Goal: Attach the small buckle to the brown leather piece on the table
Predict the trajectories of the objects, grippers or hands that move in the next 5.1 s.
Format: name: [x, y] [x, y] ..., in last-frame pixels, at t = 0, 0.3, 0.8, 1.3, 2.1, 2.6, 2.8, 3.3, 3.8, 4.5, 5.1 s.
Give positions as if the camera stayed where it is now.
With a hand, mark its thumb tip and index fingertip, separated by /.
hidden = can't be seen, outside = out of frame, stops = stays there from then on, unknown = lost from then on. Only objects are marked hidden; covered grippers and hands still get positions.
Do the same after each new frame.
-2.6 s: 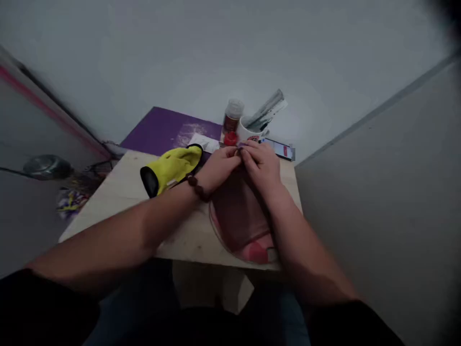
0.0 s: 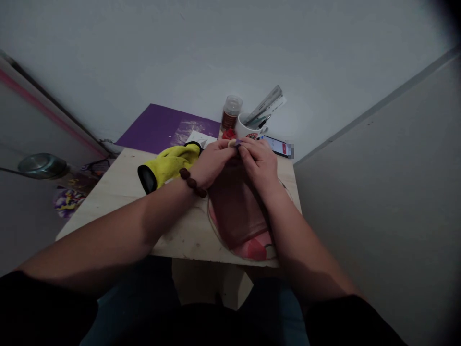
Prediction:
left hand: [245, 149]/[244, 153] [242, 147]/[240, 149] [239, 144]/[242, 152] [246, 158]/[243, 166] [238, 148]/[238, 158] [243, 154]/[240, 169] [235, 150]/[236, 158] [234, 151]/[236, 164] [240, 150]/[238, 166] [236, 147]/[236, 161] unknown

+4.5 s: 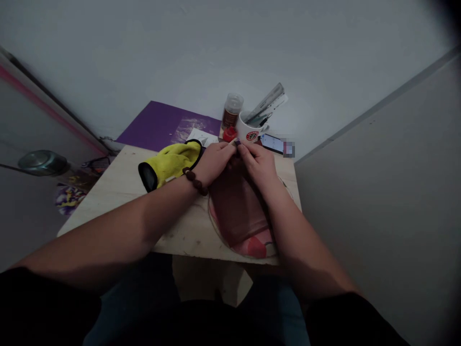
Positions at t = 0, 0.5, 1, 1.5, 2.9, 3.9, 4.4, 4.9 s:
right hand: [239, 147]/[232, 142] [238, 148]/[230, 144] [234, 151]/[238, 154] [233, 152]/[239, 155] [240, 146]/[236, 149] [241, 145]/[239, 153] stops

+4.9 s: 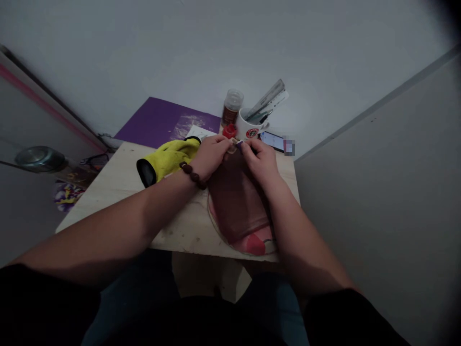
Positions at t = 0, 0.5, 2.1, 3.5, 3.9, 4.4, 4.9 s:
small purple and yellow piece: [238, 144] [234, 146] [237, 143] [239, 146] [239, 149] [237, 153] [237, 154]

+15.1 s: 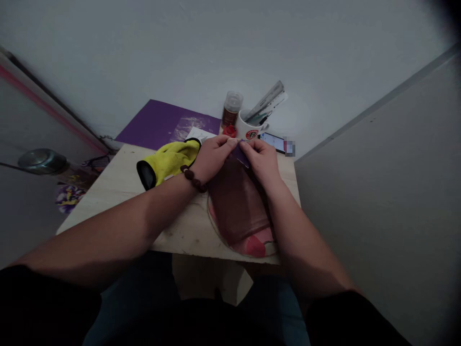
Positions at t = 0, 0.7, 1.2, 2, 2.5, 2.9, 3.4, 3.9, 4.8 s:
small purple and yellow piece: [240, 154] [238, 155] [239, 154] [235, 158] stops
right hand: [239, 141]/[245, 155] [236, 145]/[243, 157] [238, 143]/[246, 156] [232, 150]/[240, 160] [231, 147]/[245, 161] [229, 152]/[243, 163] [229, 152]/[243, 163] [230, 147]/[243, 161] [230, 148]/[243, 162]

